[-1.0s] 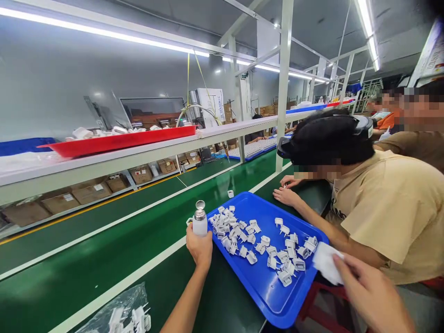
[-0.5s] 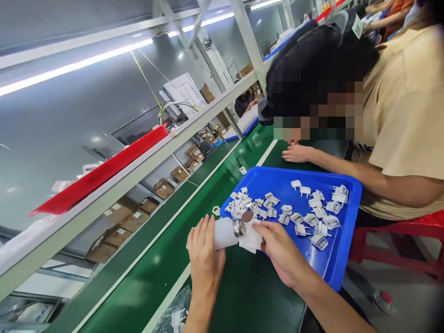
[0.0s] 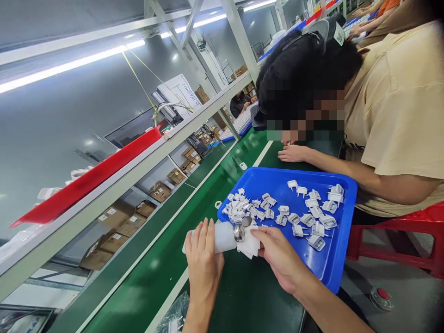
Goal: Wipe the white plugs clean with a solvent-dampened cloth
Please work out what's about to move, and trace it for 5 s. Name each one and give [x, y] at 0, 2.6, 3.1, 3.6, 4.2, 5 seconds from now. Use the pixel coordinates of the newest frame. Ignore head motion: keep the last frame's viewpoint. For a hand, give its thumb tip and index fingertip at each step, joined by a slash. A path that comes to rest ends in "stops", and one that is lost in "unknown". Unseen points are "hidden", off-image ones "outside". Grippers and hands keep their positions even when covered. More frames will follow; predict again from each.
white wiping cloth: [249, 242] hidden hidden outside outside [256, 327]
white two-pin plug: hidden outside outside [257, 328] [257, 331] outside
left hand: [211, 246]/[215, 220] outside outside/[248, 317] outside/[251, 314] outside/[257, 317] outside/[260, 323]

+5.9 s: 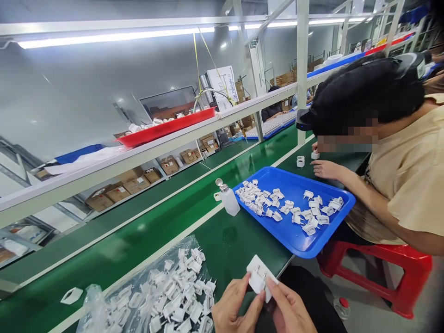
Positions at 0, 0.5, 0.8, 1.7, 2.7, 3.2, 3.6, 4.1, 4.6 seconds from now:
white wiping cloth: [264, 274] [264, 274] [248, 273] [245, 272] [248, 267] [253, 265] [265, 260] [268, 255] [251, 270]
white two-pin plug: [257, 282] [247, 273] [243, 276] [243, 282] [246, 273] [246, 278] [248, 276] [249, 272] hidden
left hand: [259, 292]/[252, 274] [249, 280]/[245, 270] [244, 282]/[246, 283] [238, 283]/[252, 294] [240, 280]/[247, 277] [235, 264]/[243, 278] [250, 254]/[254, 271] [243, 276]/[241, 252] [240, 283]/[251, 281]
right hand: [270, 282]/[258, 282] [270, 278]/[262, 271] [258, 282]/[247, 267] [249, 286]/[238, 272] [248, 267]/[245, 273] [255, 260]/[252, 272] [269, 259]/[264, 267] [271, 263]/[264, 254] [255, 283]/[241, 271]

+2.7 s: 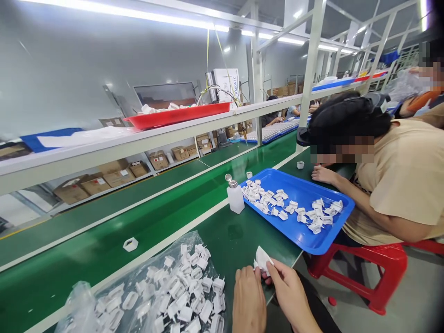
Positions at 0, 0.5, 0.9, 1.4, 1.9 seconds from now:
white wiping cloth: [264, 260] [269, 258] [282, 252] [282, 248] [264, 264]
left hand: [253, 273]/[258, 271] [248, 257]/[255, 272] [266, 247]/[271, 264] [258, 269]/[253, 246] [251, 277]/[263, 275]
right hand: [265, 259]/[258, 267] [272, 252]/[266, 265] [289, 250]/[279, 260] [287, 255]/[277, 248] [269, 276]/[255, 264]

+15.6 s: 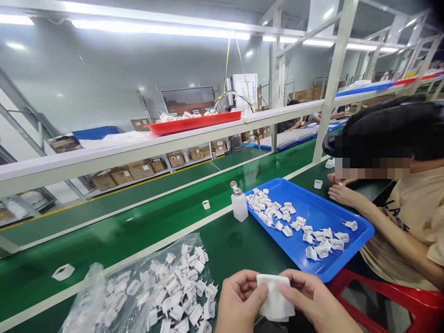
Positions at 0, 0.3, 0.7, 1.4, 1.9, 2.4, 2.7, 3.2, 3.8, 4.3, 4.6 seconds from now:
white solvent bottle with metal flip cap: [239, 205] [239, 205] [239, 205] [235, 198] [225, 189] [220, 191] [222, 188] [226, 187] stops
white wiping cloth: [274, 296] [265, 271] [267, 256] [255, 191] [241, 198] [243, 200] [242, 203] [245, 203] stops
left hand: [269, 283]/[265, 282] [263, 271]/[256, 274] [266, 256]/[257, 259] [240, 201]/[229, 195] [225, 193]/[225, 183] [224, 201]/[228, 184] [227, 195]/[232, 185] [231, 192]/[235, 185] stops
right hand: [278, 285]/[273, 289] [272, 274]/[266, 273] [269, 260]/[261, 256] [255, 185]/[255, 190] [241, 194]/[241, 195] [244, 194]/[242, 197] [245, 195]/[242, 198] [248, 193]/[245, 195] stops

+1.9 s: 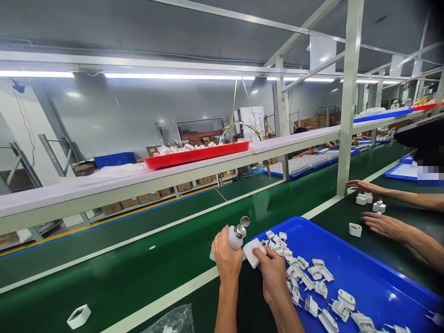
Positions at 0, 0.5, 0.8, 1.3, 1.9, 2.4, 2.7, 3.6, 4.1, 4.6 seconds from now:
white solvent bottle with metal flip cap: [232, 240] [224, 242] [228, 239] [233, 238] [233, 236] [233, 238] [234, 238] [249, 245] [241, 244] [249, 262]
white wiping cloth: [253, 252] [257, 253] [255, 258] [259, 259] [260, 259] [261, 260] [262, 261] [263, 249] [268, 250] [303, 292]
left hand: [232, 242]/[232, 227] [230, 253]/[236, 229] [234, 244]/[241, 230] [240, 241]/[245, 231] [242, 240]/[247, 230] [240, 240]/[246, 230] [240, 241]/[247, 231] [256, 248]/[247, 233] [248, 248]/[235, 237] [236, 260]/[222, 241]
right hand: [253, 245]/[254, 246] [258, 245]/[255, 249] [259, 246]/[255, 250] [263, 243]/[259, 246] [264, 242]/[259, 245] [264, 242]/[260, 246] [265, 242]/[260, 245] [266, 242]/[263, 244] [272, 243]/[267, 246] [299, 289]/[298, 290]

